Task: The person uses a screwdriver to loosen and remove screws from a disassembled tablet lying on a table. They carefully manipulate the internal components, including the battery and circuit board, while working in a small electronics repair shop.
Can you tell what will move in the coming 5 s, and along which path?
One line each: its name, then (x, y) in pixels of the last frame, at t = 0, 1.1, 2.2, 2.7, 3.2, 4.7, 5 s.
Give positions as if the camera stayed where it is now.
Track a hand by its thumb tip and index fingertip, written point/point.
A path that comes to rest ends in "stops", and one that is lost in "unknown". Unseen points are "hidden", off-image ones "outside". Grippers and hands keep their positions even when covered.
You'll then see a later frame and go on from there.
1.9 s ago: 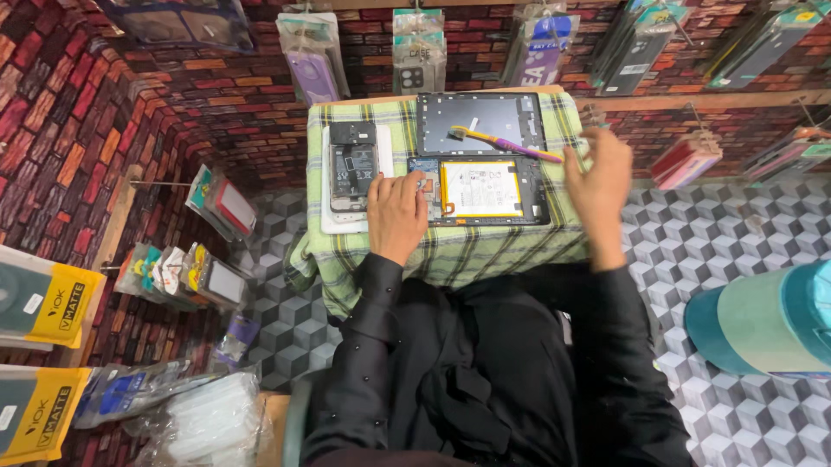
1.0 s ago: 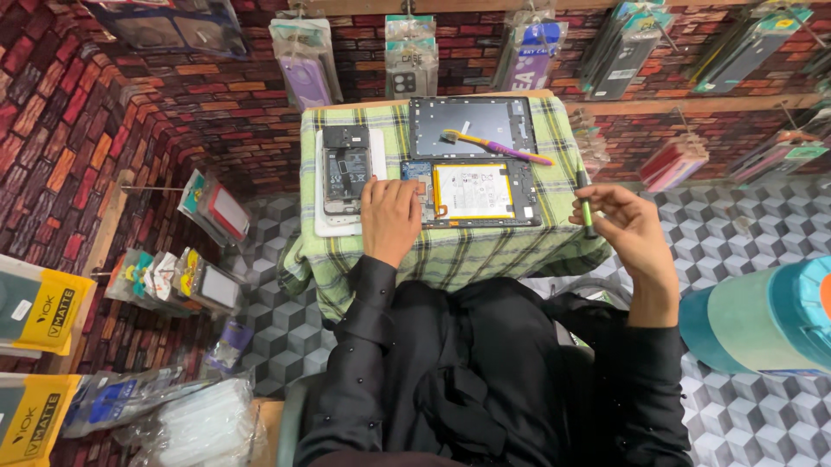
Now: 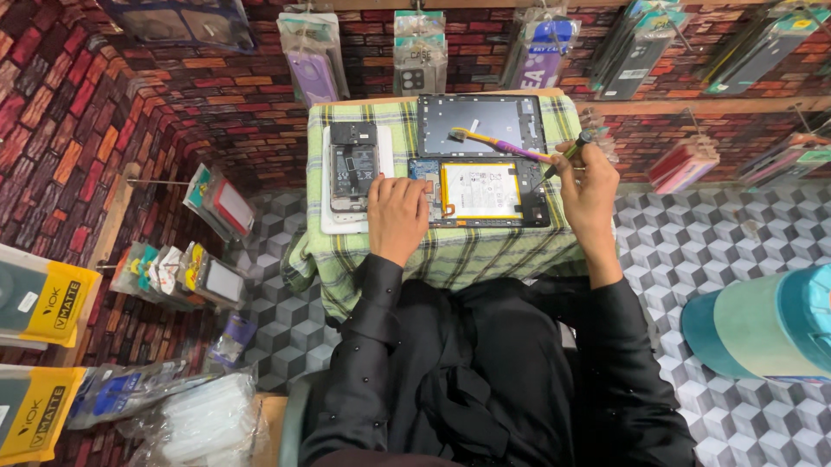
right hand: (556, 155)/(565, 154) (547, 153)/(563, 156) (542, 151)/(565, 148) (542, 156)/(579, 127) (548, 155)/(582, 130) (550, 159)/(568, 125) (553, 161)/(571, 127)

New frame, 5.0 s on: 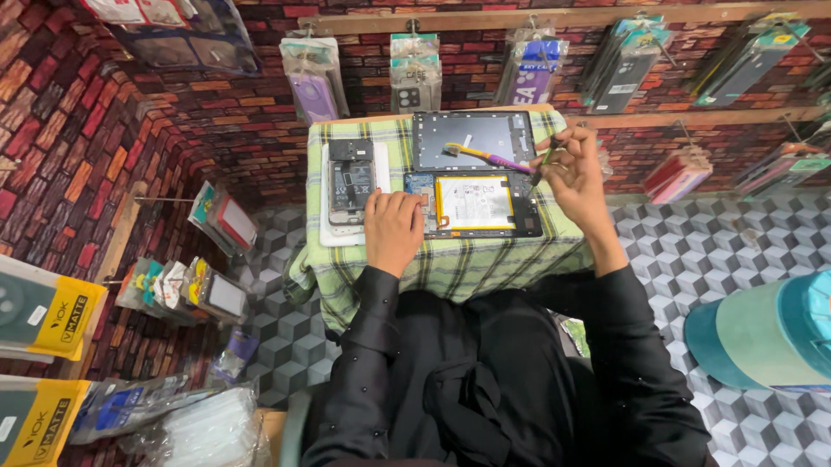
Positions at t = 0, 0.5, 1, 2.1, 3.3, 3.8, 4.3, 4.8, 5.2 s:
green and black screwdriver: (543, 165) (548, 167) (547, 167) (545, 165) (550, 164) (548, 163) (514, 133) stops
left hand: (417, 206)/(419, 201) (417, 206)/(420, 201) (417, 206)/(420, 202) (418, 206)/(420, 201) (417, 207)/(420, 202) (418, 206)/(420, 202) (418, 205)/(420, 200) (440, 207)/(438, 193) (479, 164)/(475, 156)
right hand: (542, 172)/(558, 140) (539, 170)/(571, 138) (535, 175)/(567, 140) (535, 178)/(563, 141) (546, 174)/(570, 132) (547, 174)/(568, 130) (511, 139)/(542, 108) (508, 143)/(543, 115) (510, 142)/(549, 117)

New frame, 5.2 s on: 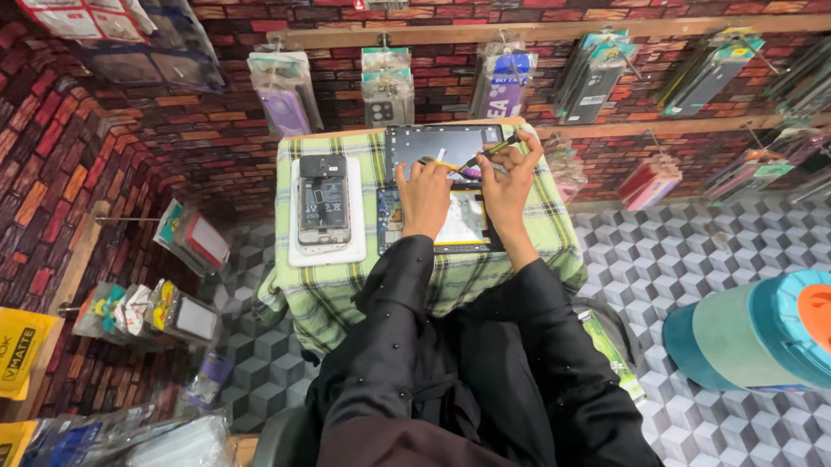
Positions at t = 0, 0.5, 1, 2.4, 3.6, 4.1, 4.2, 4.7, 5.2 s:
green and black screwdriver: (484, 154) (534, 147) (531, 171) (511, 167) (512, 166) (518, 170) (522, 170) (531, 169) (535, 168)
left hand: (452, 179)/(448, 171) (444, 190)/(446, 179) (442, 179)/(442, 177) (466, 188)/(463, 180) (471, 193)/(466, 167) (470, 190)/(468, 183) (471, 191)/(469, 184) (490, 195)/(495, 187) (495, 199)/(493, 198)
right hand: (481, 157)/(517, 132) (512, 153)/(556, 133) (518, 172)/(554, 146) (501, 180)/(522, 142) (511, 177)/(525, 144) (519, 175)/(536, 140) (513, 176)/(542, 140) (531, 172)/(564, 139) (535, 173)/(571, 142)

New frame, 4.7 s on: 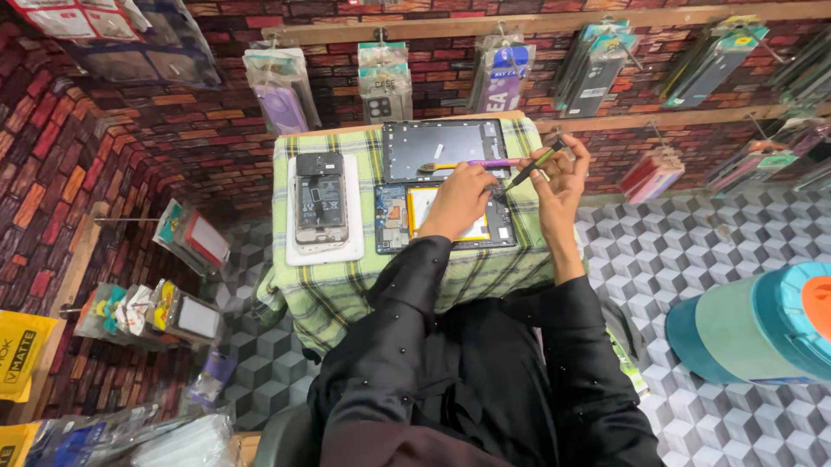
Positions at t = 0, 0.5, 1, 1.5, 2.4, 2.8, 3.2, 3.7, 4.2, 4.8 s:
green and black screwdriver: (531, 167) (535, 166) (540, 167) (543, 165) (568, 166) (561, 167) (566, 169) (543, 187) (538, 199) (540, 204)
purple and yellow toothbrush: (475, 163) (475, 163) (477, 168) (480, 166) (529, 154) (524, 160) stops
left hand: (489, 194)/(494, 186) (495, 198)/(493, 197) (440, 179)/(444, 172) (446, 176)/(449, 165) (434, 207)/(431, 187) (431, 207)/(416, 178) (451, 216)/(431, 179) (468, 233)/(457, 202) stops
right hand: (532, 170)/(564, 137) (535, 171)/(571, 139) (545, 171)/(581, 143) (541, 170)/(579, 139) (531, 172)/(542, 173) (523, 181)/(539, 187) (539, 170)/(546, 185) (540, 191)/(574, 156) (527, 206)/(562, 169) (530, 209)/(570, 174)

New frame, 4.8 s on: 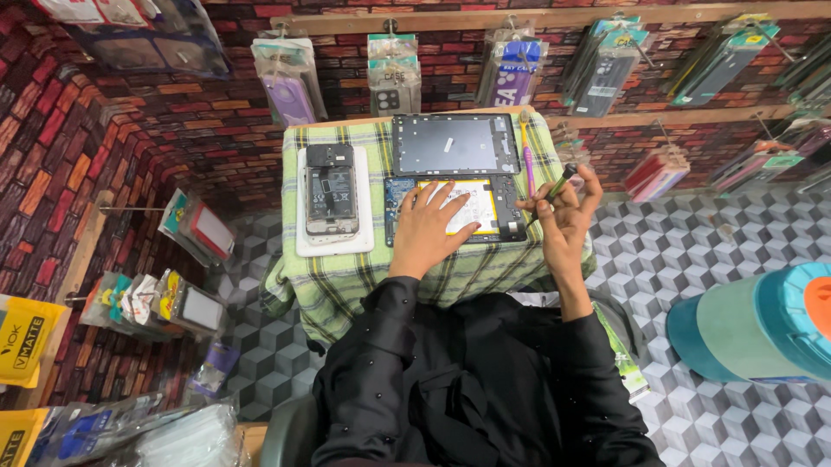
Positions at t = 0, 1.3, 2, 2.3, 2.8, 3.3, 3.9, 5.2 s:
green and black screwdriver: (549, 197) (541, 209) (542, 211) (544, 210) (545, 209) (559, 211) (589, 204) (530, 208)
left hand: (476, 226)/(465, 195) (501, 232)/(511, 217) (512, 236)/(515, 231) (510, 235)/(513, 232) (513, 237)/(515, 227) (511, 233)/(515, 224) (455, 162)/(454, 157) (505, 224)/(509, 212)
right hand: (539, 201)/(580, 167) (538, 208)/(566, 181) (538, 223)/(562, 191) (535, 222)/(568, 190) (540, 218)/(571, 184) (555, 219)/(594, 190) (582, 208)/(635, 191) (524, 217)/(558, 184)

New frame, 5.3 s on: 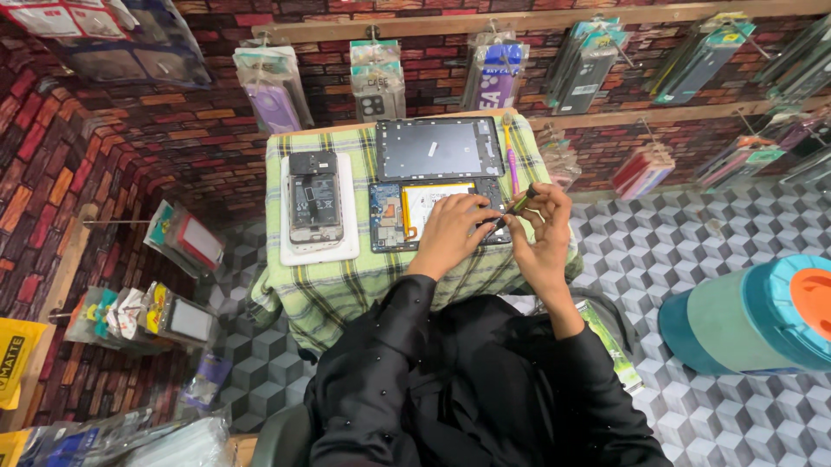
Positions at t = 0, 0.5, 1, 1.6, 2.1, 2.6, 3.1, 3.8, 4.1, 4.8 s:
green and black screwdriver: (513, 210) (512, 209) (510, 209) (510, 210) (498, 212) (504, 206) (508, 210) (513, 210) (516, 209) (560, 207)
left hand: (491, 227)/(495, 214) (491, 227)/(495, 213) (490, 226)/(494, 214) (492, 227)/(494, 214) (489, 229)/(490, 213) (491, 229)/(490, 213) (486, 234)/(488, 224) (485, 238)/(484, 235) (487, 237)/(484, 233) (442, 167)/(444, 168)
right hand: (507, 218)/(538, 185) (507, 217)/(536, 185) (505, 217)/(532, 184) (505, 217)/(532, 185) (499, 220)/(512, 186) (505, 213)/(519, 179) (506, 218)/(529, 182) (510, 215)/(538, 182) (508, 224)/(543, 184) (548, 215)/(604, 191)

